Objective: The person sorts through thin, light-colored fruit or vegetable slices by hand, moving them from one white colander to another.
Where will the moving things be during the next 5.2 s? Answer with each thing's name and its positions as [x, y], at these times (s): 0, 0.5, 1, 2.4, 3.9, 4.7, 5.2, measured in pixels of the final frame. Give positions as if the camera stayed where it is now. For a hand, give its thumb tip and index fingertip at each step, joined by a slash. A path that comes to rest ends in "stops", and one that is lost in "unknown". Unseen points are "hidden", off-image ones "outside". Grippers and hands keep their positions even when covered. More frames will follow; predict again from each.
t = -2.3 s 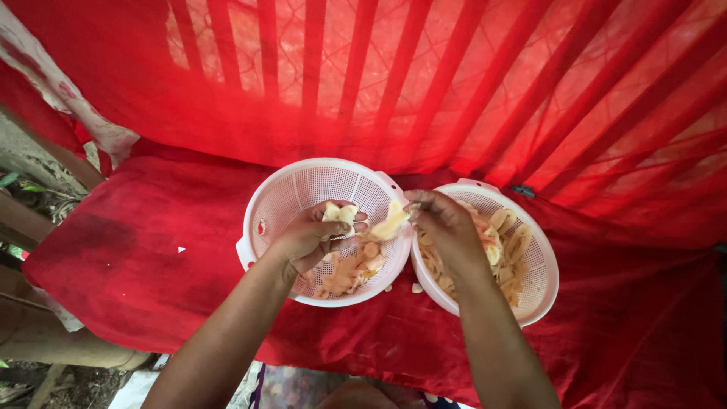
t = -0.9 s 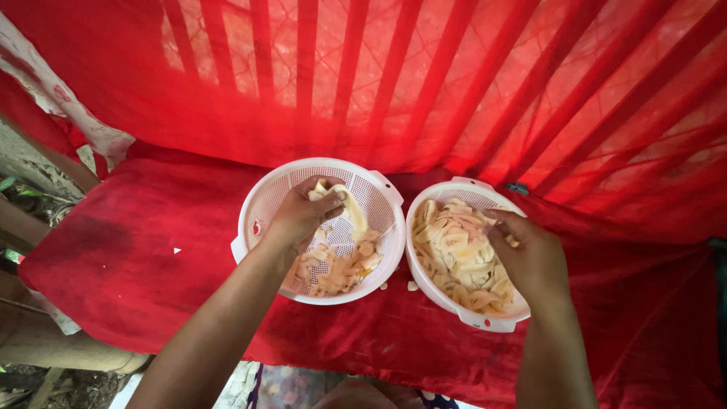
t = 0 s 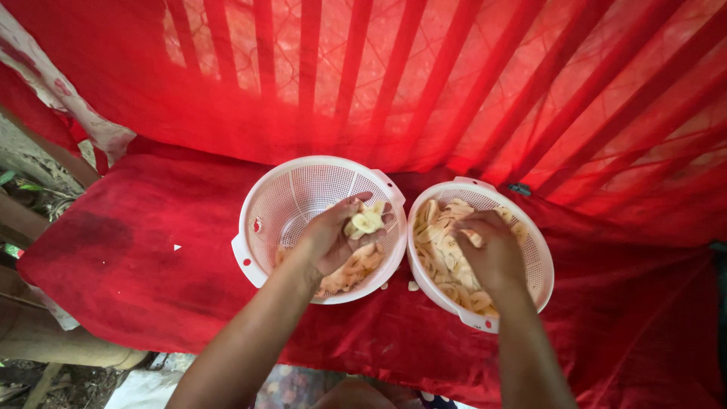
handful of pale slices: [366, 220] [362, 223] [360, 220] [407, 183] hidden hidden hidden
handful of pale slices: hidden hidden hidden hidden hidden [349, 220] [398, 227]
left hand: [352, 201]/[373, 195] [354, 209]/[371, 198] [349, 209]/[362, 194] [400, 166]/[410, 155] [306, 251]/[298, 239] [348, 224]/[344, 218] [392, 228]/[397, 224]
right hand: [453, 236]/[457, 226] [370, 240]/[366, 211] [375, 230]/[369, 216] [451, 208]/[457, 199] [487, 231]/[489, 227] [383, 231]/[383, 221] [431, 211]/[427, 202]

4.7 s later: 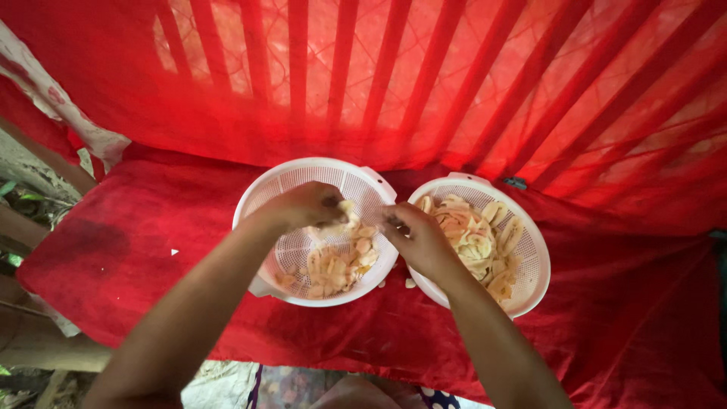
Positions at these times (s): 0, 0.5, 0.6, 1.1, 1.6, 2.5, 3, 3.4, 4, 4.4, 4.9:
handful of pale slices: [344, 217] [393, 222] [403, 220] [416, 215] [417, 217] [423, 207] [482, 210] hidden hidden hidden hidden
left hand: [344, 221]/[340, 215] [387, 223]/[392, 219] [393, 220]/[396, 217] [414, 212]/[416, 208] [421, 212]/[422, 203] [428, 191]/[432, 184] [479, 212]/[490, 189] [432, 218]/[437, 210] [438, 241]/[447, 235] [360, 278]/[346, 264] [366, 274]/[371, 264]
right hand: [378, 227]/[378, 216] [426, 205]/[422, 197] [443, 205]/[439, 196] [431, 216]/[430, 203] [433, 221]/[433, 201] [482, 217]/[482, 210] [492, 221]/[497, 209] [504, 228]/[510, 223] [469, 230]/[471, 223] [454, 233]/[456, 226] [391, 288]/[380, 272]

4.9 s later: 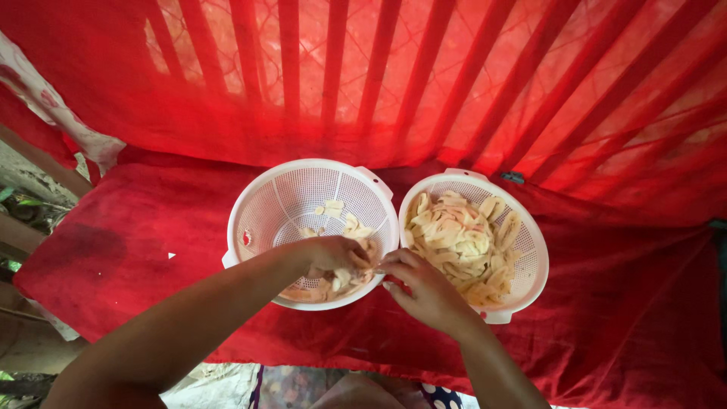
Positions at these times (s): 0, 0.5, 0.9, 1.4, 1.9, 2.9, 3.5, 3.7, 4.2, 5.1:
handful of pale slices: [342, 276] [365, 217] [373, 210] [393, 204] [385, 210] [367, 215] [361, 217] [384, 216] [406, 205] hidden
left hand: [363, 275]/[369, 265] [361, 214]/[371, 199] [369, 214]/[378, 198] [392, 205]/[399, 190] [382, 209]/[396, 197] [367, 202]/[384, 184] [355, 201]/[366, 180] [377, 199]/[388, 179] [401, 191]/[414, 175] [371, 267]/[372, 250]
right hand: [388, 289]/[377, 273] [386, 221]/[386, 208] [408, 204]/[405, 195] [413, 217]/[414, 199] [416, 206]/[421, 193] [437, 207]/[438, 182] [491, 191]/[498, 188] [433, 225]/[433, 201] [454, 226]/[458, 225] [412, 277]/[414, 258]

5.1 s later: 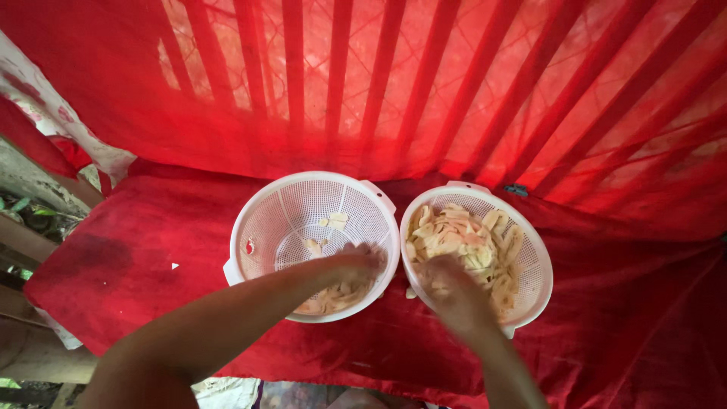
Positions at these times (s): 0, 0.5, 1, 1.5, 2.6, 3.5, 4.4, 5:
handful of pale slices: hidden [368, 275] [362, 242] [354, 233] [362, 231] [361, 227] [367, 233] [367, 232]
left hand: [376, 276]/[377, 258] [386, 257]/[384, 263] [352, 234]/[361, 226] [362, 256]/[360, 216] [367, 256]/[365, 221] [355, 232]/[362, 209] [369, 254]/[372, 214] [364, 252]/[368, 215]
right hand: [417, 288]/[419, 268] [387, 293]/[383, 284] [367, 272]/[370, 247] [365, 258]/[361, 237] [401, 230]/[404, 205] [434, 228]/[441, 226] [398, 235]/[393, 220] [442, 218]/[436, 203]

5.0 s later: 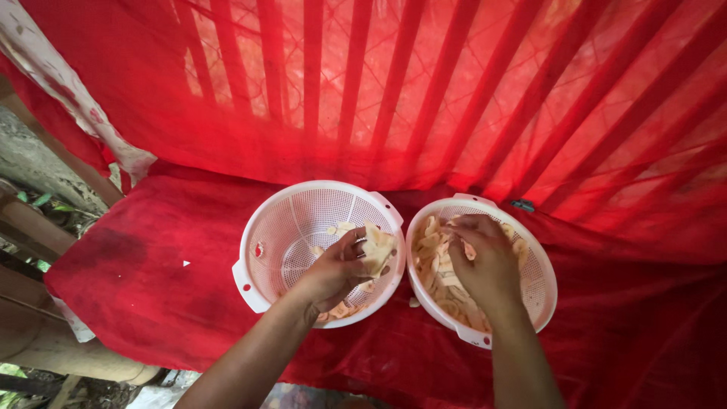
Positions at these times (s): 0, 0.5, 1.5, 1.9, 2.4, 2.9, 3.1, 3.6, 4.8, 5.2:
handful of pale slices: [376, 249] [374, 256] [380, 248] [386, 230] [422, 222] [442, 228] [425, 230] [434, 230] [450, 221] [442, 214]
left hand: [373, 268]/[378, 232] [362, 257]/[372, 234] [373, 259]/[381, 232] [383, 234]/[389, 213] [421, 226]/[428, 212] [442, 236]/[446, 232] [432, 218]/[446, 210] [439, 238]/[441, 204] [446, 223]/[450, 192] [436, 218]/[444, 197]
right hand: [450, 238]/[445, 223] [385, 271]/[384, 252] [393, 253]/[393, 234] [436, 231]/[436, 221] [438, 232]/[438, 219] [462, 226]/[461, 215] [491, 229]/[493, 210] [446, 247]/[441, 229] [472, 239]/[470, 234] [482, 244]/[481, 239]

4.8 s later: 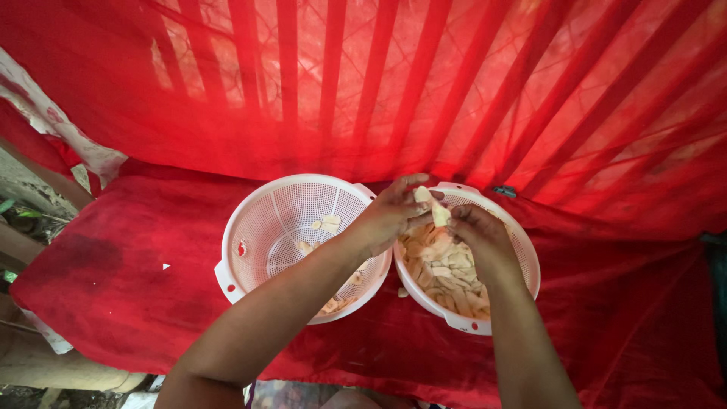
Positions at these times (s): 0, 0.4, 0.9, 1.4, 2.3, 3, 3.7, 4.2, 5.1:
handful of pale slices: [431, 207] [423, 200] [434, 219] [443, 212] [451, 230] hidden hidden hidden hidden
handful of pale slices: hidden hidden hidden hidden hidden [317, 298] [317, 298] [337, 298] [360, 260]
left hand: [427, 208]/[429, 178] [417, 204]/[424, 183] [429, 220]/[434, 213] [432, 210]/[435, 209] [439, 227]/[440, 226] [330, 248]/[332, 211] [295, 282]/[289, 269] [336, 323]/[338, 300] [365, 273]/[371, 267]
right hand: [453, 223]/[451, 218] [462, 228]/[462, 223] [453, 213]/[454, 200] [452, 225]/[453, 209] [458, 242]/[462, 226] [441, 267]/[442, 253] [360, 340]/[353, 317] [351, 338]/[349, 316] [363, 320]/[346, 296]

